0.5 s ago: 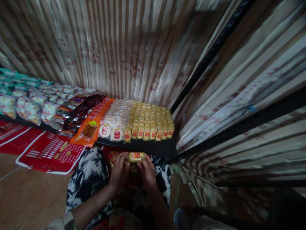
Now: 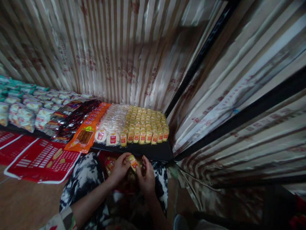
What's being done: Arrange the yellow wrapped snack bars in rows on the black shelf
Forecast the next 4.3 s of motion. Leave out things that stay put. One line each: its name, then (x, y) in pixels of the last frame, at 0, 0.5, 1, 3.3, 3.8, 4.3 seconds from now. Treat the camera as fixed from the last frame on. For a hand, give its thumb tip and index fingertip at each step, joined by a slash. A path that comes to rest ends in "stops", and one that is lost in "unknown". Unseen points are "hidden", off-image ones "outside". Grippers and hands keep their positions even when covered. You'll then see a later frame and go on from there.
yellow wrapped snack bar: (133, 163) (145, 154) (135, 143) (131, 140) stops
left hand: (129, 162)/(131, 155) (138, 158)/(140, 150) (130, 155)/(132, 147) unknown
right hand: (138, 166)/(142, 157) (146, 158)/(147, 153) (136, 145)/(138, 142) (117, 172)/(115, 171) (118, 171)/(115, 171) (125, 168)/(125, 168)

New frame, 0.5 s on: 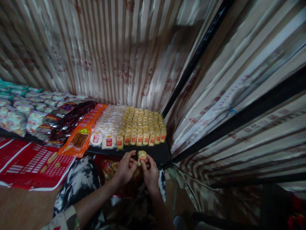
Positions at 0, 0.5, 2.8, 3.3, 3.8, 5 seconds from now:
yellow wrapped snack bar: (142, 157) (132, 145) (128, 142) stops
left hand: (135, 162)/(136, 153) (126, 158)/(129, 150) unknown
right hand: (143, 161)/(144, 156) (133, 148)/(135, 144) (114, 175)/(112, 174) (115, 175)/(112, 174) (121, 171)/(122, 171) (131, 169)/(133, 163)

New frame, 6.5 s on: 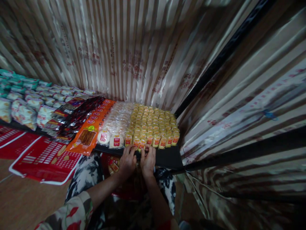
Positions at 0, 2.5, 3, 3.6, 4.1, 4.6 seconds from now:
yellow wrapped snack bar: hidden hidden hidden (129, 171) (134, 169) (139, 166)
right hand: (144, 149)/(145, 146) (123, 172)/(123, 169) (127, 174)/(124, 171) (132, 172)/(134, 165) (141, 170)/(141, 161) (144, 169)/(146, 160)

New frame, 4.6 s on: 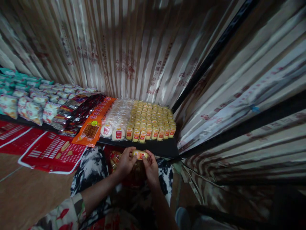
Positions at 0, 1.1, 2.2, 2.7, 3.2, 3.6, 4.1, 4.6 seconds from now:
yellow wrapped snack bar: (140, 155) (151, 137) stops
yellow wrapped snack bar: hidden hidden hidden hidden hidden (131, 166) (135, 159) (148, 153)
left hand: (135, 156)/(136, 149) (140, 150)/(145, 140) unknown
right hand: (144, 156)/(146, 150) (149, 137)/(154, 136) (142, 152)/(141, 149) (129, 170)/(126, 167) (131, 166)/(128, 165) (136, 160)/(136, 157) (139, 159)/(141, 154) (149, 156)/(153, 151)

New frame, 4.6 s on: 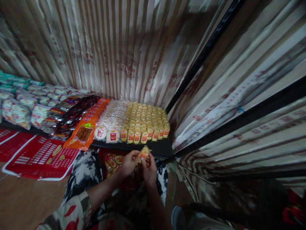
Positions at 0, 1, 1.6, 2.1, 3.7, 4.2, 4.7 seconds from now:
yellow wrapped snack bar: (143, 154) (151, 138) stops
left hand: (139, 158)/(140, 154) (142, 151)/(146, 143) (141, 150)/(145, 143) (129, 148)/(129, 138) unknown
right hand: (143, 157)/(148, 151) (151, 142)/(150, 141) (150, 139)/(150, 139) (150, 140)/(150, 139) (123, 163)/(121, 160) (123, 166)/(124, 161) (129, 161)/(128, 157)

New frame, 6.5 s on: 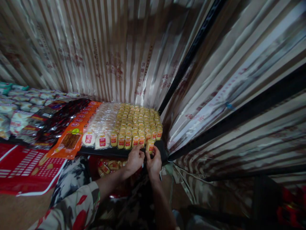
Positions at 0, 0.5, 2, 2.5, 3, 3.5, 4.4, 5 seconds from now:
yellow wrapped snack bar: hidden hidden hidden hidden hidden hidden (131, 166) (143, 160)
left hand: (142, 153)/(144, 146) (139, 155)/(143, 146) (117, 175)/(120, 175) (109, 174)/(108, 173) unknown
right hand: (148, 151)/(152, 146) (148, 146)/(150, 144) (134, 159)/(133, 157) (106, 180)/(102, 180) unknown

